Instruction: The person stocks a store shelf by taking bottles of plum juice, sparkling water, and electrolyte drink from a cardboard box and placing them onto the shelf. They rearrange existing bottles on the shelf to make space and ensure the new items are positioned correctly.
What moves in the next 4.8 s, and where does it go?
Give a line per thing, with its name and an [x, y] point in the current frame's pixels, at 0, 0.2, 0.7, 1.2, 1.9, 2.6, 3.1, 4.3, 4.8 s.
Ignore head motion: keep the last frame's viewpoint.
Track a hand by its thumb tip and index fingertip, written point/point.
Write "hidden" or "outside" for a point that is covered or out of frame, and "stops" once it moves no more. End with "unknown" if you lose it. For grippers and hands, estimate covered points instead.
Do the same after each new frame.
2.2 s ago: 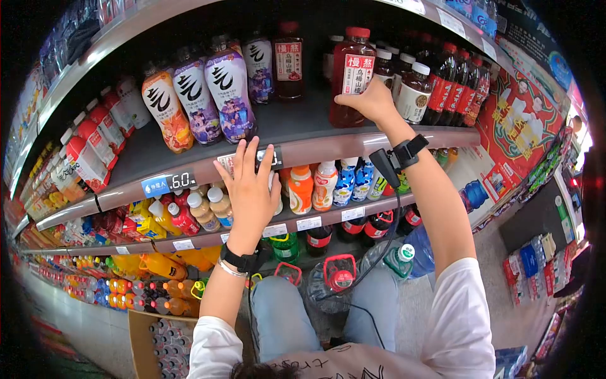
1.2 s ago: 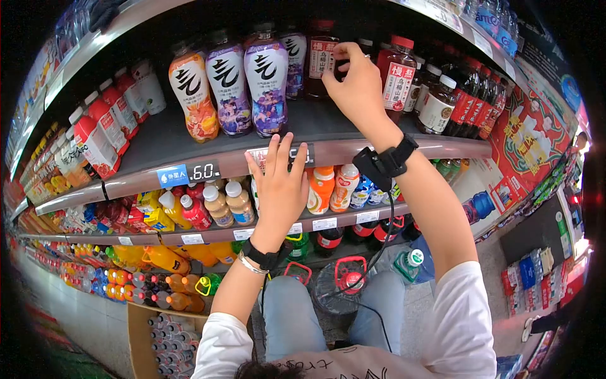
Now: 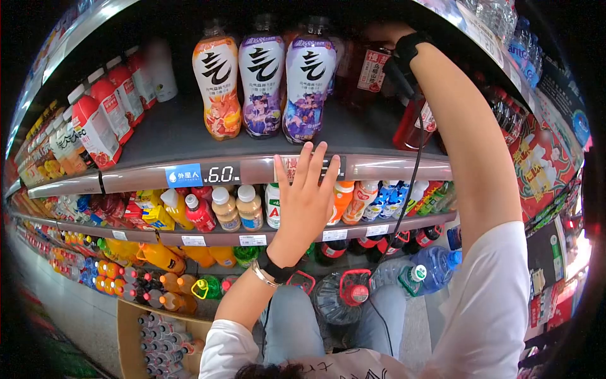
red plum juice bottle: [369, 72] [382, 77] [396, 83] [388, 94] stops
red plum juice bottle: [343, 61] [343, 61] [343, 61] [351, 58] [368, 64] [368, 63] [368, 70] [376, 65] [376, 65]
right hand: [355, 18]/[359, 4] [360, 19]/[364, 5] [371, 21]/[373, 6] [345, 13]/[351, 0] [358, 13]/[366, 2] [355, 12]/[363, 0] [348, 11]/outside [366, 17]/[369, 5] [407, 75]/[412, 60]

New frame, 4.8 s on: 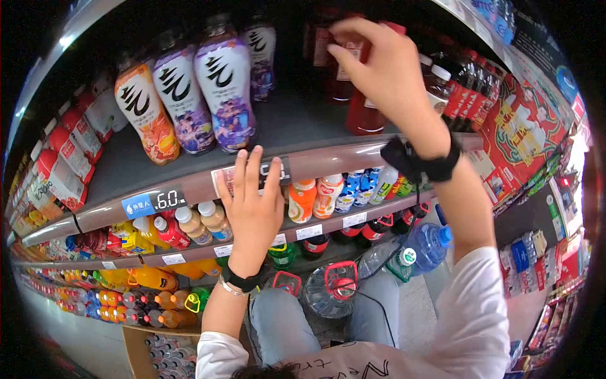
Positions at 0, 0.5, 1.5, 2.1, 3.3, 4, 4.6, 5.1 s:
red plum juice bottle: [367, 104] [370, 78] [370, 59] hidden [351, 69] stops
red plum juice bottle: hidden hidden outside [228, 370] [202, 376] [349, 356] [415, 88] [383, 81]
left hand: [274, 189]/[274, 161] [282, 189]/[280, 160] [216, 356]/[212, 350] [230, 369]/[232, 371] [198, 374]/[206, 373] [333, 321]/[334, 287] [362, 190]/[361, 143] [356, 182]/[362, 141]
right hand: [335, 49]/[340, 31] [358, 111]/[386, 97] [345, 76]/[362, 75] [262, 283]/[259, 272] [280, 335]/[276, 325] [344, 310]/[348, 301] [368, 118]/[374, 87] [359, 112]/[362, 87]

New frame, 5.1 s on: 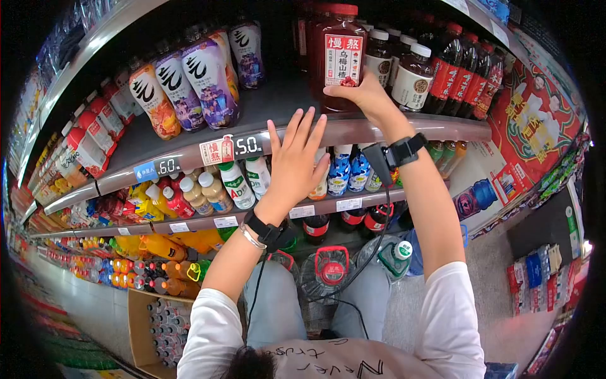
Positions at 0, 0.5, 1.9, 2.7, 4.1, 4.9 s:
left hand: [324, 157]/[323, 116] [315, 161]/[310, 120] [154, 253]/[149, 236] [161, 195]/[162, 178] [157, 130]/[141, 112] [168, 120]/[150, 106]
right hand: [326, 91]/[335, 69] [323, 93]/[360, 75] [225, 319]/[211, 301] [208, 365]/[210, 369] [145, 133]/[138, 126] [237, 69]/[246, 51]

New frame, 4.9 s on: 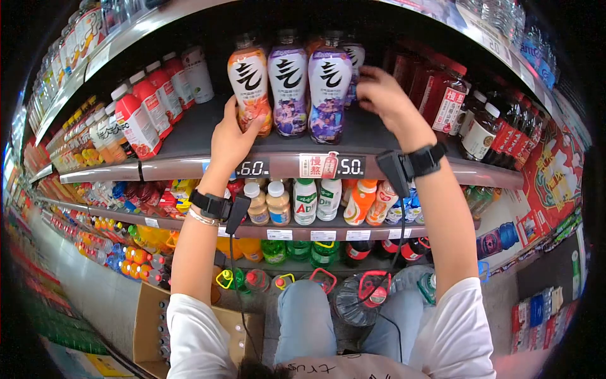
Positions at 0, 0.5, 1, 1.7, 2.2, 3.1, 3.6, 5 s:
purple sparkling water bottle: [352, 68] [355, 67] [372, 73] [384, 80] stops
right hand: [354, 89]/[356, 72] [347, 33]/[354, 20] [362, 23]/[367, 9] [348, 18]/[352, 8] [342, 14]/[346, 7] [341, 26]/[342, 22] [300, 76]/[340, 43] [308, 123]/[340, 110]

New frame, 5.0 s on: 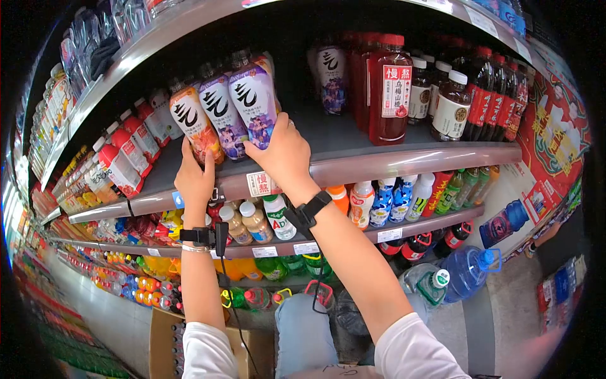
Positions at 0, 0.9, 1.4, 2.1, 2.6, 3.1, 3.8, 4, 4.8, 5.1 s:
purple sparkling water bottle: [256, 104] [298, 91] [326, 80] stops
orange sparkling water bottle: [268, 74] [268, 74] [268, 74] [262, 97] [278, 100] [346, 96] [341, 89] [344, 78] stops
pink peach sparkling water bottle: hidden hidden hidden hidden [254, 89] [254, 89] [254, 89] [254, 89] [278, 80] [274, 80]
right hand: [248, 144]/[278, 123] [293, 128]/[322, 108] [325, 116]/[344, 103] [258, 109]/[277, 89] [264, 121]/[287, 107] [332, 119]/[363, 86] [315, 106]/[323, 51] [266, 107]/[282, 77] [276, 74]/[293, 62] [280, 64]/[289, 55]

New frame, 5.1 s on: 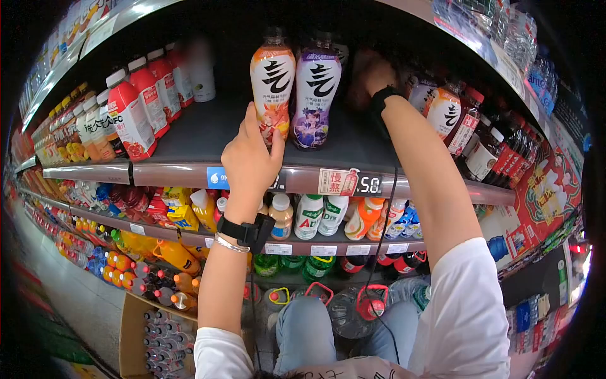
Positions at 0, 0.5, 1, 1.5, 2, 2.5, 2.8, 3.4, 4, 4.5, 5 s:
purple sparkling water bottle: [315, 93] [315, 93] [315, 93] [315, 93] [315, 93] [315, 93] [315, 93] [315, 93] [315, 93] [325, 98] [389, 110]
pink peach sparkling water bottle: [362, 80] [362, 80] [361, 79] [363, 80] [369, 83] [363, 92] stops
dark grape sparkling water bottle: hidden hidden hidden hidden hidden hidden [356, 57] [365, 87] [387, 99] [395, 84] hidden
right hand: [359, 64]/[367, 59] [359, 66]/[361, 49] [360, 43]/[363, 35] [365, 41]/[368, 35] [370, 43]/[373, 38] [344, 36]/[347, 32] [332, 33]/[334, 24] [361, 44]/[362, 36] [365, 35]/[373, 29] [310, 82]/[344, 50] [380, 88]/[414, 67]

